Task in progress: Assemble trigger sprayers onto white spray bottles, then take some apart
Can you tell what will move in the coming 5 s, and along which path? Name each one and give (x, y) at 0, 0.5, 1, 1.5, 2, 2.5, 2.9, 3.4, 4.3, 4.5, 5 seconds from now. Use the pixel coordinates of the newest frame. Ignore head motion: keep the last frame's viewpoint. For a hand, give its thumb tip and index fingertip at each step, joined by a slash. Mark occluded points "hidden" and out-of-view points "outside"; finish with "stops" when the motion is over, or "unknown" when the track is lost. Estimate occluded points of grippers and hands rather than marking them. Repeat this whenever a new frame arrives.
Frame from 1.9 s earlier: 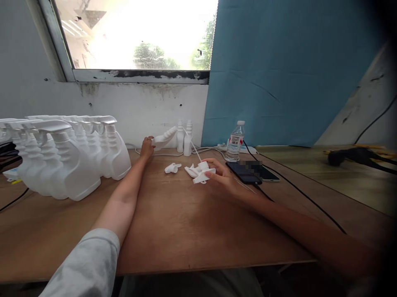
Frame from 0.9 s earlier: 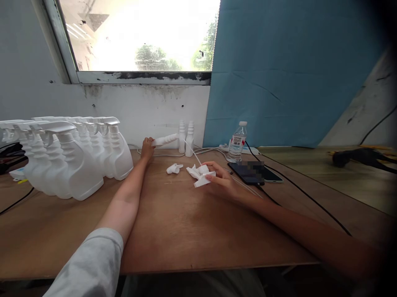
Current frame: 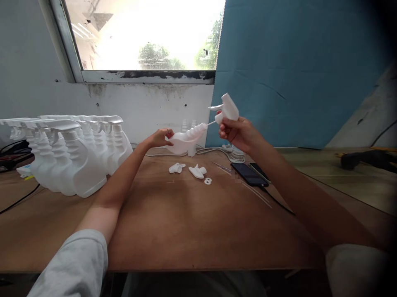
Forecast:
white spray bottle: (185, 141) (199, 158) (197, 168) (197, 168) (196, 168) (196, 168) (197, 168) (197, 168) (197, 169) (198, 169) (201, 171)
white trigger sprayer with tube: (228, 108) (217, 111) (199, 125) (200, 127) (201, 125) (201, 124) (202, 126) stops
left hand: (172, 145)/(173, 139) (181, 166)/(185, 158) (185, 156)/(192, 150) (203, 126)/(207, 122) (199, 121)/(203, 122) (201, 121)/(202, 123) (203, 122)/(203, 124) (202, 123)/(202, 124) (202, 124)/(201, 126) (202, 124)/(202, 126) (182, 123)/(182, 122)
right hand: (223, 119)/(220, 117) (214, 115)/(210, 120) (201, 130)/(196, 136) (202, 134)/(194, 138) (204, 134)/(193, 135) (201, 133)/(197, 134) (200, 134)/(196, 135) (203, 134)/(194, 137) (204, 134)/(197, 139) (201, 135)/(199, 140) (193, 144)/(188, 141)

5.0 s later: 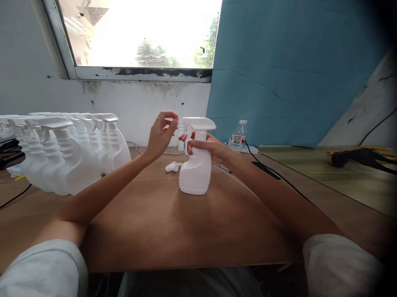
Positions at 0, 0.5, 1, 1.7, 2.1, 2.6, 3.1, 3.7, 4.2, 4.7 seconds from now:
white spray bottle: (196, 169) (183, 175) (102, 169) (94, 164) (92, 168) stops
white trigger sprayer with tube: (199, 125) (183, 126) (83, 125) (76, 124) stops
white trigger sprayer: (172, 167) (172, 167) (172, 167) (172, 167) (175, 167) (189, 189) (188, 192) (190, 194) stops
small white ring gasket: hidden (203, 181) (203, 181) (203, 181) (202, 180) (198, 187) (190, 190) hidden hidden hidden
left hand: (178, 121)/(177, 120) (177, 183)/(173, 169) (96, 179)/(90, 171) (106, 177)/(96, 167) (174, 179)/(177, 166) (189, 197)/(190, 186) (192, 199)/(190, 184) (191, 202)/(187, 198) (192, 201)/(187, 197) (191, 199)/(183, 194)
right hand: (188, 142)/(184, 140) (175, 145)/(166, 142) (193, 159)/(188, 156) (214, 172)/(215, 175) (203, 181)/(200, 181) (202, 186)/(197, 185) (198, 197)/(190, 192) (200, 195)/(192, 197) (200, 194)/(193, 198) (221, 162)/(217, 162)

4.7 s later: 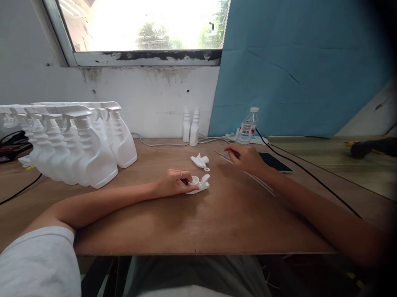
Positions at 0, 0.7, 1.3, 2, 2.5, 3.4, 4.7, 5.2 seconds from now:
white spray bottle: (186, 126) (186, 126) (186, 126) (186, 126) (186, 126) (186, 126) (183, 127) (173, 133)
white trigger sprayer: (198, 184) (199, 187) (199, 189) (199, 186) (199, 187) (200, 187) (197, 186) (208, 170)
thin plastic dip tube: (254, 177) (250, 173) (236, 150) (247, 142) (236, 145) (221, 142) (214, 137) (225, 125)
left hand: (197, 189)/(188, 185) (196, 191)/(195, 183) (199, 198)/(202, 188) (199, 194)/(199, 185) (199, 192)/(200, 185) (201, 193)/(198, 187) (182, 138)/(183, 134) (166, 143)/(164, 135)
right hand: (228, 153)/(223, 153) (251, 172)/(250, 175) (232, 154)/(236, 154) (211, 174)/(207, 172) (200, 175)/(203, 173) (193, 179)/(199, 182) (194, 193)/(194, 184) (203, 174)/(209, 161)

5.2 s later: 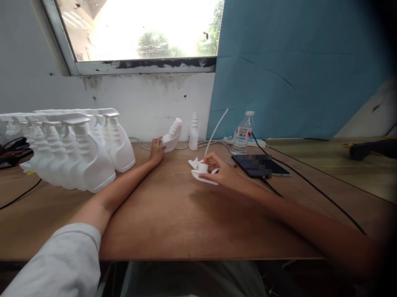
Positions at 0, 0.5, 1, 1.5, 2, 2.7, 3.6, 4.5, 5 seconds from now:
white spray bottle: (171, 138) (171, 142) (170, 141) (173, 140) (193, 157) (187, 162) (185, 162) (187, 165) (188, 166)
white trigger sprayer: (203, 174) (205, 197) (216, 171) (224, 101) (201, 105) (195, 115) (191, 115) stops
thin plastic dip tube: (214, 131) (188, 160) (188, 151) (191, 117) hidden hidden hidden hidden hidden
left hand: (165, 147)/(162, 139) (161, 149)/(162, 144) (161, 147)/(161, 143) (165, 150)/(163, 145) (182, 170)/(180, 164) (194, 102)/(192, 102) (182, 111)/(189, 112) (188, 113)/(184, 116) (189, 114)/(184, 116)
right hand: (199, 178)/(205, 165) (203, 202)/(201, 188) (217, 166)/(202, 158) (225, 98)/(207, 105) (200, 116)/(205, 113) (191, 123)/(195, 122) (194, 124)/(185, 126) (189, 126)/(187, 126) (189, 126)/(188, 126)

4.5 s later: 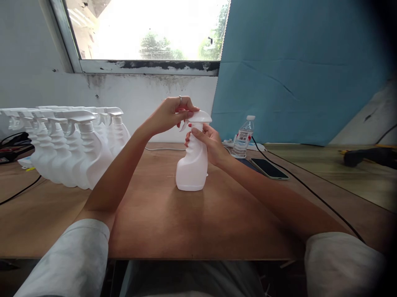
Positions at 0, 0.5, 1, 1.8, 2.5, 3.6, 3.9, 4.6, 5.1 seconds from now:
white spray bottle: (193, 165) (193, 166) (194, 167) (194, 169) (200, 170) (138, 153) (133, 151) stops
white trigger sprayer: (198, 117) (199, 118) (199, 118) (199, 119) (204, 119) (130, 113) (123, 113) stops
white trigger sprayer: (198, 165) (198, 165) (198, 165) (198, 165) (198, 165) (198, 165) (199, 166) (199, 166) (200, 179)
left hand: (194, 114)/(191, 117) (195, 115)/(191, 117) (195, 116)/(192, 118) (196, 117)/(193, 117) (195, 105)/(196, 112) (163, 174)/(161, 176) (159, 171)/(159, 172) (195, 166)/(200, 159) (192, 180)/(189, 176)
right hand: (196, 127)/(193, 127) (196, 127)/(194, 128) (195, 127)/(196, 131) (199, 127)/(194, 133) (189, 132)/(197, 137) (127, 130)/(135, 130) (138, 136)/(143, 127) (204, 175)/(199, 174) (202, 174)/(202, 169)

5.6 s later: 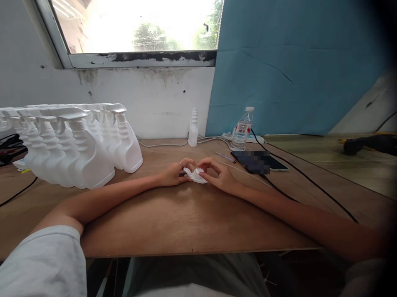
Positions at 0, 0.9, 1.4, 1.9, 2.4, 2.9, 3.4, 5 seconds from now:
thin plastic dip tube: (243, 172) (243, 172) (243, 172) (243, 172) (239, 169) (228, 138) (226, 132) (201, 131)
left hand: (193, 180)/(195, 167) (191, 182)/(197, 175) (190, 183)/(196, 176) (190, 181)/(196, 174) (192, 183)/(197, 167) (192, 182)/(198, 169) stops
right hand: (200, 173)/(199, 167) (200, 179)/(198, 178) (200, 179)/(198, 177) (199, 176)/(193, 172) (231, 167)/(235, 167) (223, 143)/(223, 142) (214, 155)/(216, 154) (198, 167)/(201, 171)

